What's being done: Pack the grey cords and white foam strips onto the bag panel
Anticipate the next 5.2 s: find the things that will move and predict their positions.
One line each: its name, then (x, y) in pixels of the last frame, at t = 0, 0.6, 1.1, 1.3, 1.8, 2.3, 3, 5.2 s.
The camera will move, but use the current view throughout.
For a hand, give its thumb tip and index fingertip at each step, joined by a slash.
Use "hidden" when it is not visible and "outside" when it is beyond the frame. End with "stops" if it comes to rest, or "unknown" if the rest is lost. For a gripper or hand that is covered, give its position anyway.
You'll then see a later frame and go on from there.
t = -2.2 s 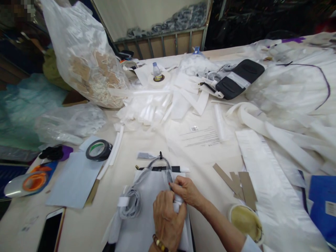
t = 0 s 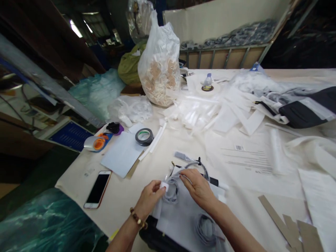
left hand: (163, 186)/(162, 184) (175, 194)/(169, 186) (177, 187)/(174, 182) (175, 185)/(175, 184) (173, 187)/(174, 190) (172, 189)/(171, 185) (171, 191)/(167, 186) unknown
right hand: (181, 176)/(178, 176) (162, 171)/(168, 176) (170, 175)/(172, 175) (171, 174)/(171, 174) (174, 174)/(171, 170) (174, 173)/(173, 169) (173, 174)/(172, 170) outside/(225, 251)

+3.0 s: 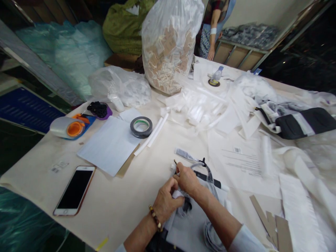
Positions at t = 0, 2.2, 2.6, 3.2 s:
black bag with wrapped grey straps: (194, 218) (193, 216) (205, 221) (202, 209)
right hand: (179, 176)/(176, 171) outside outside/(237, 228) (234, 212)/(223, 209)

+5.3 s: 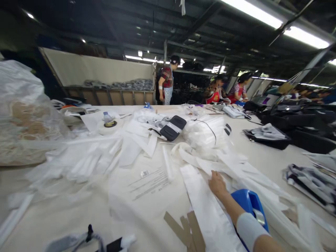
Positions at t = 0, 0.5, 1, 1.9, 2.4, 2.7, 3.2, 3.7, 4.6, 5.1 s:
black bag with wrapped grey straps: (100, 246) (100, 246) (100, 246) outside outside outside outside outside stops
white foam strip: hidden (213, 171) outside outside outside outside outside outside outside outside
right hand: (208, 178)/(209, 173) (213, 172)/(208, 167) outside outside outside outside outside outside outside outside

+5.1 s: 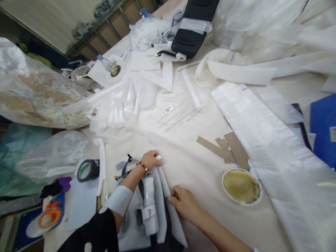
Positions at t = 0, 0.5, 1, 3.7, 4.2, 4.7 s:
white foam strip: hidden hidden hidden hidden (110, 193) (102, 213)
left hand: (162, 160)/(159, 158) (138, 188)/(139, 175) (143, 195)/(147, 182) (205, 92)/(205, 95) (107, 198)/(121, 200) (92, 232)/(110, 227)
right hand: (169, 199)/(169, 199) (170, 204)/(173, 207) (170, 203)/(172, 207) unknown

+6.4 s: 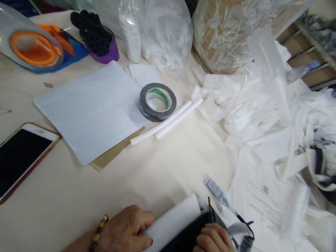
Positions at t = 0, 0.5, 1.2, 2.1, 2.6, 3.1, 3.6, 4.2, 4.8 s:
black bag with wrapped grey straps: hidden hidden (226, 247) outside outside outside outside outside outside
white foam strip: (171, 223) (180, 224) (191, 226) (204, 209) (183, 242) (193, 236) outside outside outside

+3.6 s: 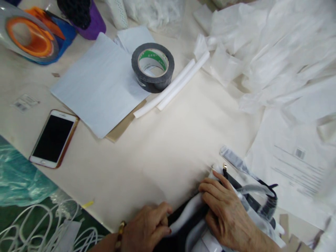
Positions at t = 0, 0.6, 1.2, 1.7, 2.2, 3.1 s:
black bag with wrapped grey straps: (223, 231) (232, 249) outside outside outside outside
white foam strip: (188, 211) (185, 209) (187, 223) (192, 223) (192, 222) (202, 229)
left hand: (166, 230)/(172, 219) (171, 220)/(177, 216) outside/(183, 239) outside (184, 244)/outside outside
right hand: (212, 213)/(200, 208) (208, 210)/(201, 207) (207, 215)/(202, 211) (205, 213)/(201, 209) (206, 212)/(201, 210) outside

